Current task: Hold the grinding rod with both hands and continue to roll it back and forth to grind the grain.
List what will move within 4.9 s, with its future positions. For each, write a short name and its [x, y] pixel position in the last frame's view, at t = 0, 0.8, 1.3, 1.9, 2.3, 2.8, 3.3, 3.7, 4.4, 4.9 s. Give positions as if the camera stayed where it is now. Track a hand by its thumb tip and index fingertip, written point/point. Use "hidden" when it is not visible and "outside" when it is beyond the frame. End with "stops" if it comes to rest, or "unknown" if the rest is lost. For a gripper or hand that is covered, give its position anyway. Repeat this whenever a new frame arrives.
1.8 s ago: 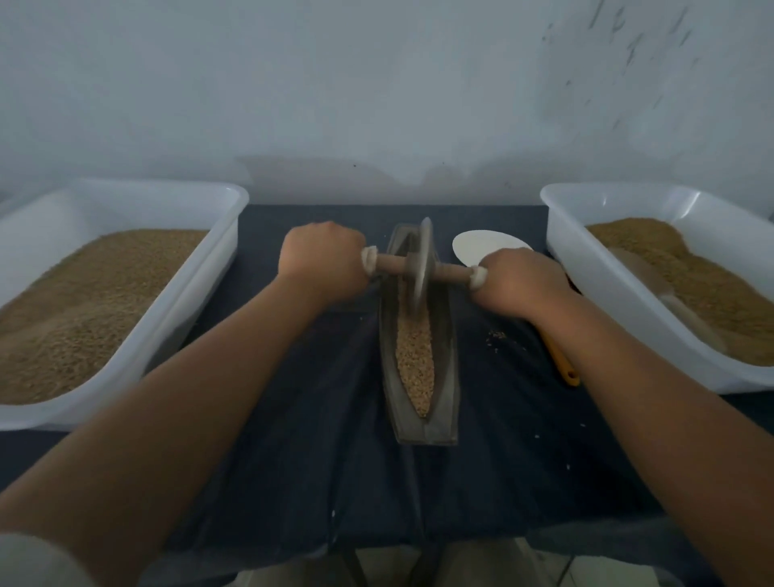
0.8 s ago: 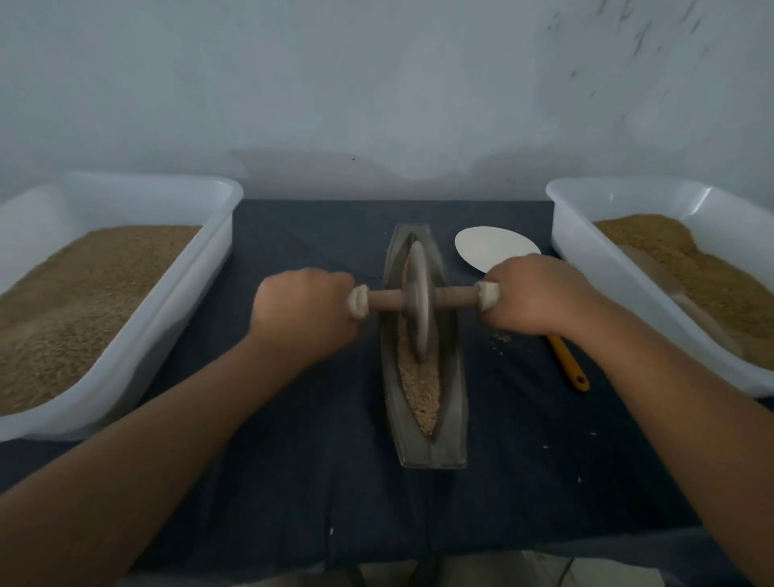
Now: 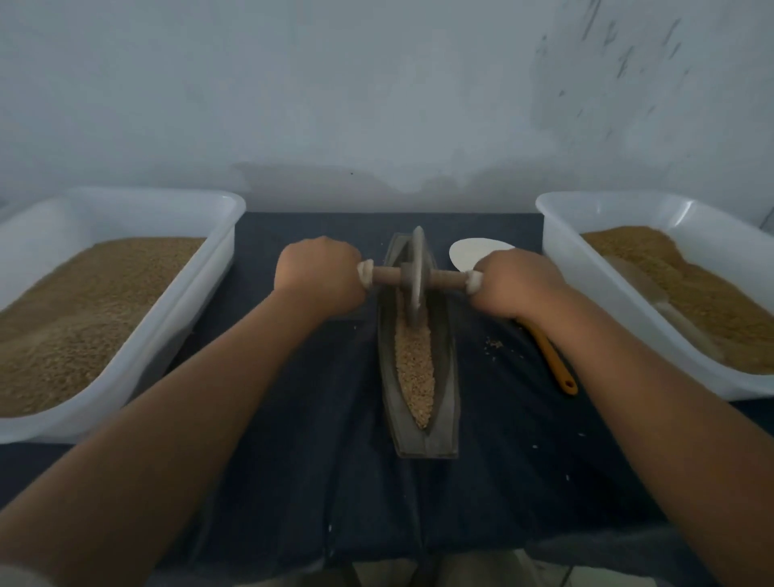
metal grinding wheel with wooden rod: [416, 277] [415, 338] [425, 319] [428, 330] [418, 280] [413, 277] [421, 298] [424, 340] [415, 303] [425, 335]
left hand: [364, 273]/[339, 281] [345, 342]/[312, 358] [358, 307]/[330, 323] [360, 314]/[328, 332] [360, 275]/[338, 286] [363, 275]/[336, 283] [360, 287]/[332, 298] [353, 323]/[321, 340] [351, 300]/[326, 315] [355, 326]/[321, 339]
right hand: [472, 285]/[485, 293] [488, 339]/[514, 344] [485, 332]/[502, 339] [488, 345]/[499, 349] [474, 284]/[488, 293] [472, 285]/[489, 293] [472, 310]/[496, 320] [487, 341]/[515, 354] [469, 297]/[495, 312] [484, 345]/[505, 352]

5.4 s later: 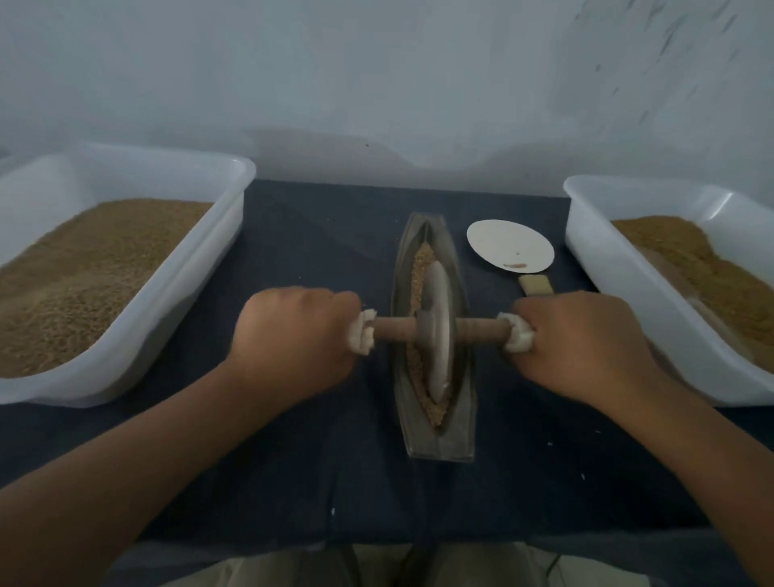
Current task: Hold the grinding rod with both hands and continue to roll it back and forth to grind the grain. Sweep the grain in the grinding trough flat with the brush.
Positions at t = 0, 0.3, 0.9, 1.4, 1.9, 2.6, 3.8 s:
metal grinding wheel with wooden rod: [437, 329] [433, 253] [421, 307] [406, 271] [401, 268] [379, 230] [388, 242]
orange-handled brush: [536, 286] [536, 286] [536, 286] [550, 309] [554, 295] [471, 229] [475, 301]
left hand: [358, 320]/[327, 333] [384, 246]/[353, 258] [357, 309]/[332, 323] [341, 305]/[331, 323] [343, 309]/[345, 310] [331, 301]/[329, 298] [340, 301]/[333, 301]
right hand: [504, 321]/[539, 342] [492, 257]/[511, 276] [470, 320]/[491, 291] [547, 332]/[543, 297] [534, 307]/[530, 292] [471, 223]/[475, 235] [471, 249]/[474, 287]

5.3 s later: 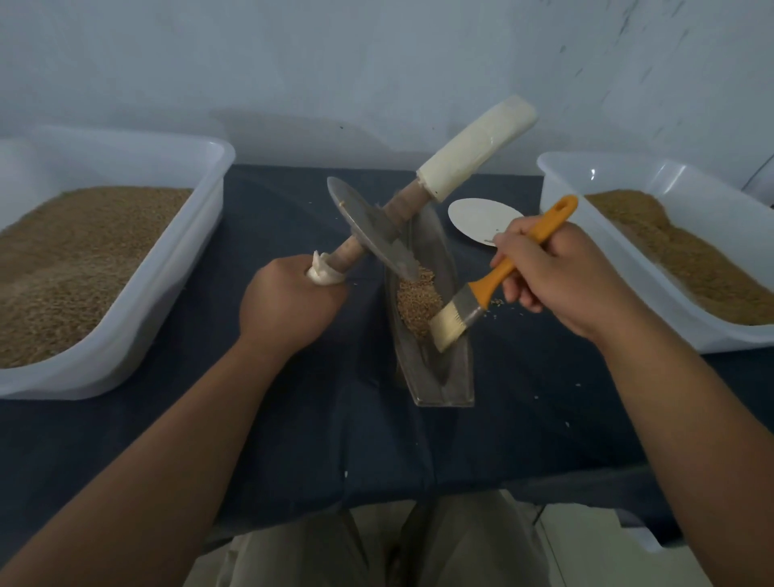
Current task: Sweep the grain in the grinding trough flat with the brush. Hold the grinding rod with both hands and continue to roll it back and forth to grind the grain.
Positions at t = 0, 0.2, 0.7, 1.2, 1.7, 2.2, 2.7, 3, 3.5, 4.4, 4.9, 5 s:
metal grinding wheel with wooden rod: [385, 224] [384, 224] [394, 239] [418, 278] [429, 286] [418, 262] [420, 238] [425, 293] [425, 278] [422, 252] [429, 288] [422, 252]
orange-handled brush: [493, 280] [521, 265] [530, 307] [498, 263] stops
left hand: [336, 281]/[331, 284] [337, 279]/[334, 283] [342, 280]/[339, 288] [357, 285]/[329, 309] [362, 286]/[338, 291] [364, 268]/[348, 271] [362, 236]/[344, 249] [361, 284]/[329, 301] [354, 280]/[332, 285] [359, 255]/[339, 261] [350, 288]/[330, 291] [362, 248]/[342, 253]
right hand: [503, 228]/[496, 264] [542, 223]/[525, 251] [528, 365]/[518, 306] [480, 288]/[460, 221] [482, 296]/[508, 300] [477, 269]/[495, 276] [477, 242]/[489, 249] [488, 292]/[514, 297] [481, 283]/[503, 289] [475, 251]/[492, 261] [488, 296]/[511, 302] [478, 257]/[496, 270]

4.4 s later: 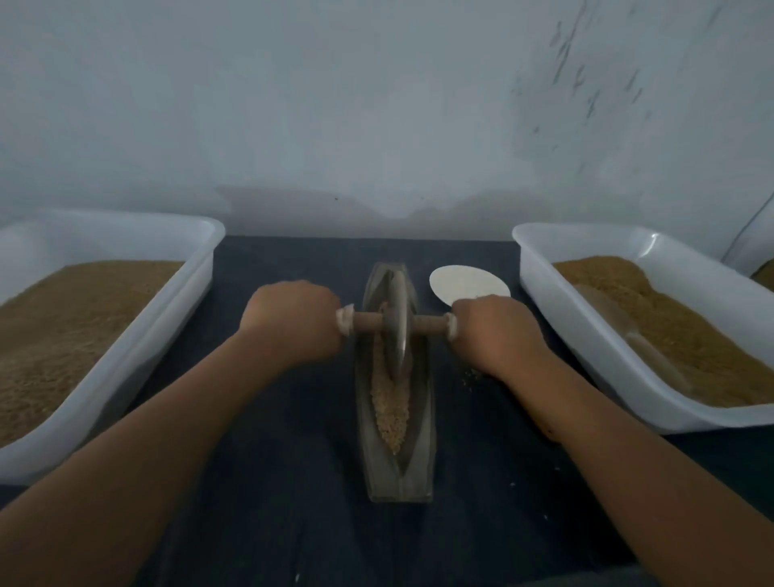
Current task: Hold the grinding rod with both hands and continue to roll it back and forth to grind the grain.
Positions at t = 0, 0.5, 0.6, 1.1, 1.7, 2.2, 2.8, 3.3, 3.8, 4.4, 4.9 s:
metal grinding wheel with wooden rod: [398, 323] [401, 361] [397, 323] [400, 364] [401, 361] [405, 362] [394, 367] [400, 336] [396, 308] [385, 313] [392, 329]
left hand: [335, 327]/[315, 333] [323, 361]/[302, 365] [338, 320]/[318, 326] [331, 362]/[301, 371] [324, 366]/[299, 374] [329, 360]/[304, 364] [319, 374]/[293, 378] [333, 338]/[313, 344] [354, 309]/[323, 316] [339, 316]/[319, 323] [338, 322]/[312, 335]
right hand: [451, 321]/[468, 331] [462, 368]/[485, 375] [454, 327]/[471, 340] [465, 371]/[486, 374] [459, 367]/[484, 373] [460, 373]/[485, 380] [466, 376]/[489, 378] [455, 343]/[474, 351] [447, 309]/[467, 321] [456, 311]/[464, 324] [450, 321]/[468, 337]

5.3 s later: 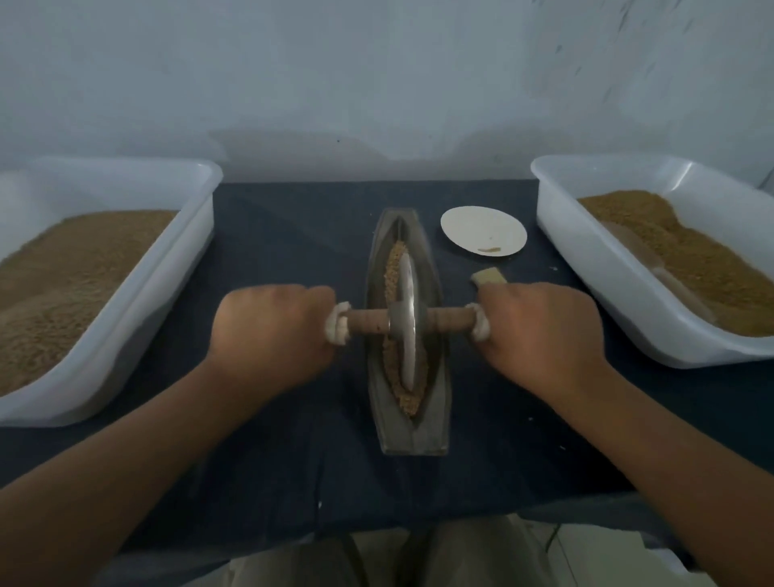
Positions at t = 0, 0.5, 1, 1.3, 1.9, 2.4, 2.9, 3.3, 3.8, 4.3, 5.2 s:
metal grinding wheel with wooden rod: [406, 321] [406, 307] [409, 263] [414, 302] [410, 319] [417, 318] [406, 275] [400, 259] [409, 290] [414, 315] [408, 254]
left hand: [333, 318]/[304, 332] [341, 302]/[309, 323] [348, 258]/[322, 271] [345, 296]/[313, 307] [335, 317]/[302, 331] [343, 308]/[310, 319] [345, 269]/[317, 288] [348, 253]/[321, 273] [342, 280]/[312, 304] [334, 304]/[307, 328] [354, 243]/[327, 262]
right hand: [477, 311]/[502, 322] [475, 290]/[498, 307] [464, 258]/[487, 273] [476, 298]/[496, 308] [479, 305]/[505, 323] [479, 310]/[505, 323] [472, 270]/[493, 282] [472, 251]/[487, 262] [471, 277]/[493, 294] [481, 297]/[499, 307] [469, 251]/[485, 262]

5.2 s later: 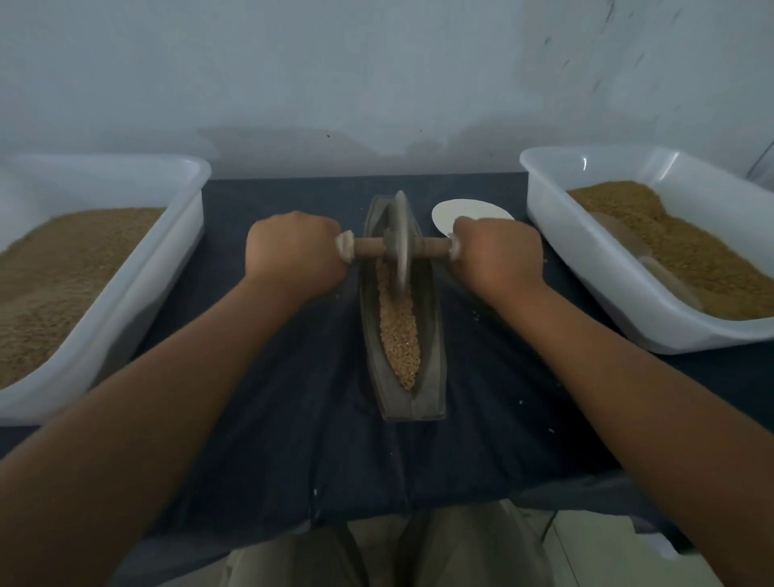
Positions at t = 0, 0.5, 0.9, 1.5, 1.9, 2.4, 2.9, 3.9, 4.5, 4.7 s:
metal grinding wheel with wooden rod: [399, 247] [401, 246] [405, 291] [401, 302] [401, 276] [396, 249] [396, 245] [394, 289] [400, 289] [399, 239]
left hand: [345, 237]/[319, 256] [347, 236]/[319, 250] [334, 280]/[306, 298] [327, 290]/[302, 318] [338, 263]/[309, 286] [342, 245]/[315, 264] [339, 242]/[315, 257] [328, 287]/[303, 313] [332, 288]/[303, 309] [351, 235]/[317, 250]
right hand: [460, 243]/[476, 253] [455, 241]/[471, 254] [467, 283]/[488, 293] [465, 285]/[486, 296] [459, 265]/[480, 278] [457, 241]/[476, 251] [460, 235]/[477, 249] [463, 266]/[485, 278] [463, 274]/[487, 285] [455, 237]/[473, 246]

